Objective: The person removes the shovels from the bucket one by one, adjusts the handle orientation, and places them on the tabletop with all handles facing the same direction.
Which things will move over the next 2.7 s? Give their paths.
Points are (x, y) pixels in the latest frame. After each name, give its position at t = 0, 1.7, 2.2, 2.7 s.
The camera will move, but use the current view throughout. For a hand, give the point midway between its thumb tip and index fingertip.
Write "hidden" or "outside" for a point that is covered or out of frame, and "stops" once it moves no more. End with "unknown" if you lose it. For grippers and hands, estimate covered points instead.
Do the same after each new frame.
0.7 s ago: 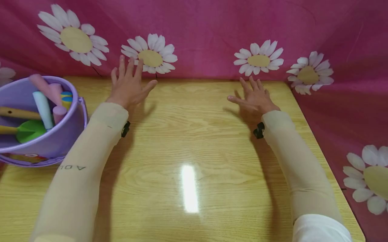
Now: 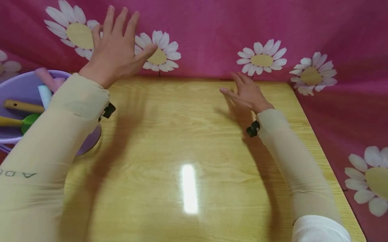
purple plastic bucket: (38, 113) (38, 113) (38, 113) (65, 109)
right hand: (227, 82) (140, 89) (115, 93) (104, 92)

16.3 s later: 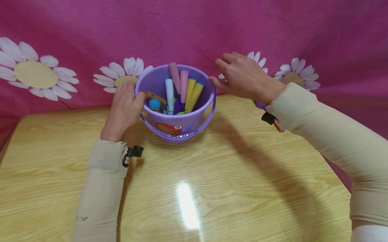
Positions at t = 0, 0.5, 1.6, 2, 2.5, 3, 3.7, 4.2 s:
green shovel with yellow handle: (192, 103) (192, 103) (191, 104) (191, 104) (191, 106) (188, 108) (188, 107) (194, 94)
right hand: (218, 78) (200, 86) (193, 95) (192, 98) (184, 94) (193, 105) (195, 104) (200, 94)

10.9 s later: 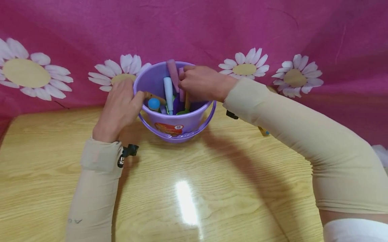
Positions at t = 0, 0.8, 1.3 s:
right hand: (187, 96) (192, 104) (190, 102)

